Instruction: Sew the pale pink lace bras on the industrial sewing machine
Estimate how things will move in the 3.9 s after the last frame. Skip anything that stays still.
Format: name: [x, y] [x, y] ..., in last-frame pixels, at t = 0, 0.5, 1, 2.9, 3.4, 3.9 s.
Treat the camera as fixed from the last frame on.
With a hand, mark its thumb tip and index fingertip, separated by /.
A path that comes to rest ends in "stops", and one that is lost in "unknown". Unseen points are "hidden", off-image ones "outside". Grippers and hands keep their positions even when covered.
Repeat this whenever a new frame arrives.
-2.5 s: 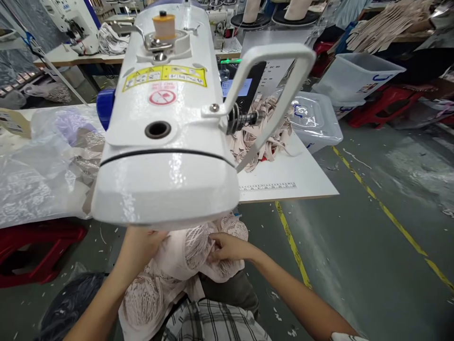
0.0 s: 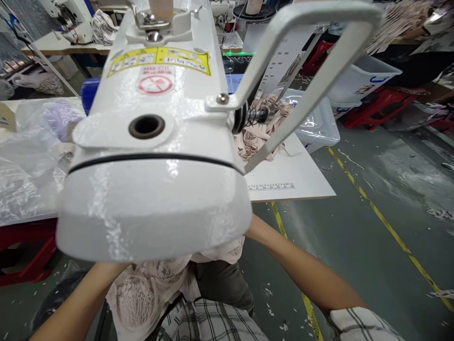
pale pink lace bra: [202, 256] [195, 246] [207, 237] [201, 245] [202, 250] [205, 244]
right hand: [196, 221]/[201, 215] [220, 220]/[207, 210] [239, 213]/[234, 210] [213, 224]/[223, 236] [234, 227]/[240, 238] [220, 232]/[222, 215]

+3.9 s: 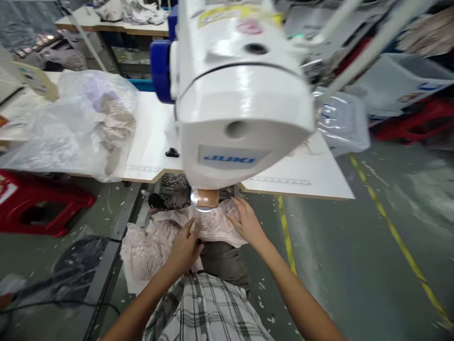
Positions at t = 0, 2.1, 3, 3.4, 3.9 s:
pale pink lace bra: [213, 224] hidden [246, 208] stops
pale pink lace bra: [148, 250] [216, 225] [213, 222] [224, 221] [221, 238]
left hand: [197, 244]/[200, 227] [193, 192]/[191, 198] [188, 191]/[171, 203] [186, 195]/[183, 197] [221, 244]/[206, 250]

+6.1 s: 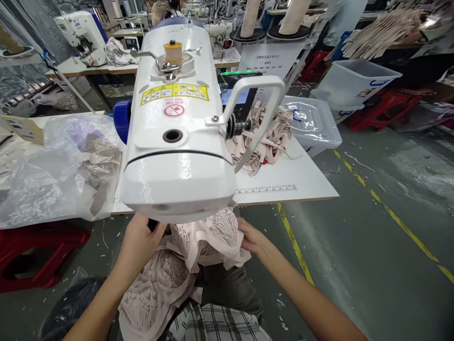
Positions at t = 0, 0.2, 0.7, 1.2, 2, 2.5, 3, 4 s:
pale pink lace bra: [211, 239] [217, 237] [210, 263] [207, 250] [208, 245] [213, 252] [220, 244] [216, 242]
pale pink lace bra: [155, 294] [155, 294] [155, 294] [155, 294] [155, 294] [155, 294] [155, 294] [201, 338]
left hand: [166, 217]/[164, 216] [172, 241]/[173, 229] [189, 235]/[181, 250] [179, 216]/[178, 221] [216, 281]/[191, 241] [184, 260]/[190, 243] [213, 268]/[217, 251] [191, 274]/[190, 284]
right hand: [230, 222]/[224, 218] [249, 221]/[243, 218] [200, 235]/[210, 246] [198, 217]/[213, 225] [219, 226]/[232, 237] [238, 228]/[249, 241] [258, 229]/[260, 224] unknown

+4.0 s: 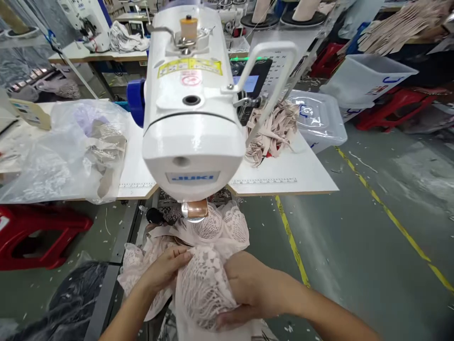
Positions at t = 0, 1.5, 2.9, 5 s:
pale pink lace bra: [204, 289] [202, 222] [215, 232] [211, 221]

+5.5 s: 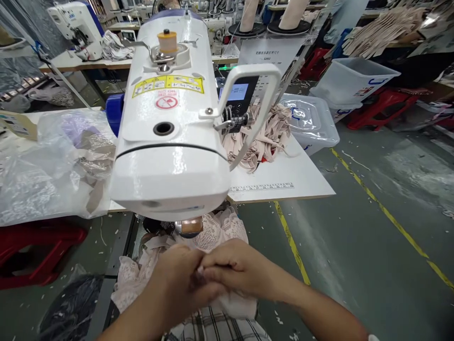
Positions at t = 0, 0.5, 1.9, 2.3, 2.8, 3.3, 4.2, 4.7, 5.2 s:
pale pink lace bra: [216, 289] [201, 248] [206, 242] [217, 238] [210, 243] [229, 225] stops
pale pink lace bra: [136, 275] [136, 275] [136, 275] [136, 275] [145, 294] [179, 338] [195, 240] [190, 240] [194, 253]
left hand: [219, 282]/[209, 268] [176, 216]/[174, 223] [178, 265]/[182, 245] [197, 262]/[201, 244] [135, 301]/[127, 322] [169, 278]/[169, 279] [179, 220]/[174, 230] [175, 220]/[172, 229] [170, 222]/[152, 237]
right hand: [203, 278]/[197, 288] [193, 216]/[202, 224] [220, 223]/[228, 234] [260, 227]/[262, 228] [207, 250]/[210, 231] outside [197, 218]/[215, 229] [203, 233]/[200, 219] [225, 248]/[222, 256]

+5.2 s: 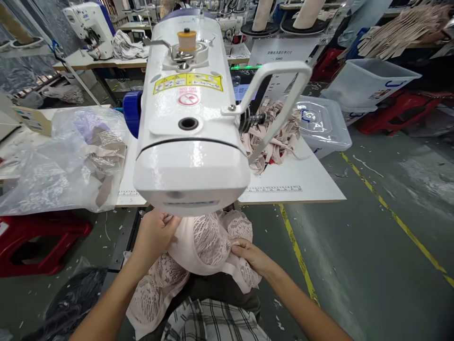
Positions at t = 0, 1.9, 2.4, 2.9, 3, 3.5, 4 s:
pale pink lace bra: [208, 246] [213, 235] [208, 234] [212, 236] [217, 234] [222, 274] [203, 238]
left hand: [177, 218]/[160, 232] [164, 211]/[167, 220] [168, 199]/[164, 218] [175, 211]/[171, 215] [168, 213]/[166, 209] [211, 260]/[198, 265] [187, 213]/[185, 215]
right hand: [231, 247]/[227, 255] [206, 212]/[212, 213] [219, 209]/[209, 201] [232, 220]/[224, 216] [244, 213]/[237, 209] [205, 256]/[205, 265] [200, 212]/[210, 222]

